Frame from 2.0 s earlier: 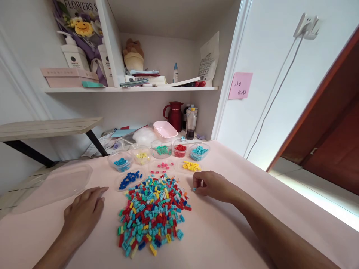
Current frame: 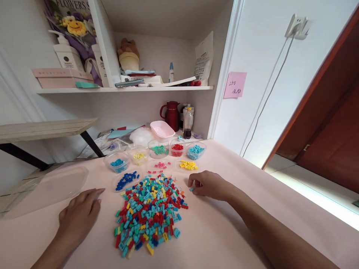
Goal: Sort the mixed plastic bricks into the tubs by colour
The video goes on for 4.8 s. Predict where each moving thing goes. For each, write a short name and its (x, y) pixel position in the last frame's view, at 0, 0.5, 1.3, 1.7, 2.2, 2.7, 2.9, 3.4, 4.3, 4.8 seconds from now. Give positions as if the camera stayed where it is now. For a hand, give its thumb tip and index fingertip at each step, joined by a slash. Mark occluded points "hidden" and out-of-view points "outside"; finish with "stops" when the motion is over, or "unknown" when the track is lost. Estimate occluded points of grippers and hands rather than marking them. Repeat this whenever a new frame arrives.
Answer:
light blue brick: (191, 189) (198, 147) hidden hidden hidden hidden hidden hidden hidden hidden
light blue brick: hidden hidden hidden hidden hidden (176, 234) (178, 217) (182, 200) (197, 151) hidden
right hand: (199, 193)/(193, 190) (200, 153)/(198, 151) (187, 214)/(184, 213) (186, 224)/(180, 225) (186, 245)/(180, 236) (185, 230)/(181, 232) (186, 217)/(183, 218) (190, 203)/(186, 200) (201, 152)/(197, 154) (193, 195)/(189, 194)

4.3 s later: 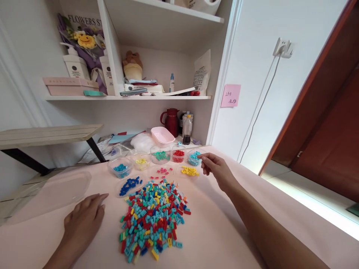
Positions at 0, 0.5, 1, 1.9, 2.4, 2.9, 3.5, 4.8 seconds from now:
right hand: (202, 159)/(198, 160) (195, 200)/(191, 199) (194, 203)/(191, 200) (195, 203)/(191, 201) (196, 203)/(191, 199) (196, 202)/(178, 187) (196, 201)/(178, 192) (196, 201)/(184, 196)

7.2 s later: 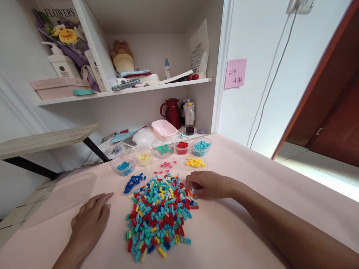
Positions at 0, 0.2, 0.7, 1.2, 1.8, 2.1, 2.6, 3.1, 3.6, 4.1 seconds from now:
right hand: (198, 198)/(193, 193) (199, 198)/(193, 193) (201, 197)/(192, 197) (200, 196)/(188, 194) (198, 193)/(187, 188) (194, 188)/(185, 188) (189, 185)/(179, 184) (192, 184)/(182, 185) (192, 186)/(188, 187) (189, 187)/(180, 186)

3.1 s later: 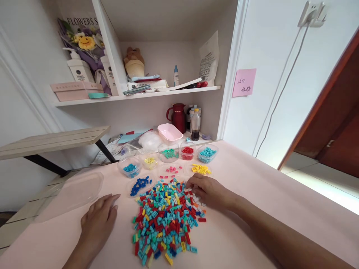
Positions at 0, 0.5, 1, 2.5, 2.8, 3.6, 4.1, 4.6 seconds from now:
small red brick: hidden hidden (185, 189) (190, 188) (192, 186) hidden hidden hidden
right hand: (198, 191)/(188, 191) (198, 193)/(194, 194) (195, 193)/(186, 192) (193, 189)/(191, 189) (197, 186)/(194, 187) (191, 143)/(188, 142) (200, 171)/(197, 173) (198, 188)/(192, 188)

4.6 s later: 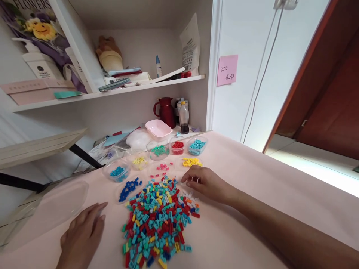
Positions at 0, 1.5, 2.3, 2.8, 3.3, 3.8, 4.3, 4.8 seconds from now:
red brick: hidden (178, 194) (183, 174) (185, 171) (185, 170) (185, 170) (184, 172) (185, 140)
right hand: (189, 184)/(183, 185) (183, 193)/(178, 193) (184, 174)/(187, 179) (186, 171)/(190, 177) (186, 170)/(190, 177) (187, 171)/(189, 175) (185, 172)/(189, 177) (181, 138)/(185, 140)

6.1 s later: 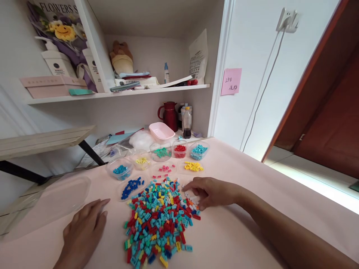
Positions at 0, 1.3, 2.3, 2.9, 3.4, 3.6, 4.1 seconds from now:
right hand: (202, 210)/(185, 193) (191, 196)/(189, 193) (189, 204)/(184, 199) (187, 204)/(187, 200) (188, 204)/(185, 201) (189, 205)/(186, 202) (188, 200)/(185, 201)

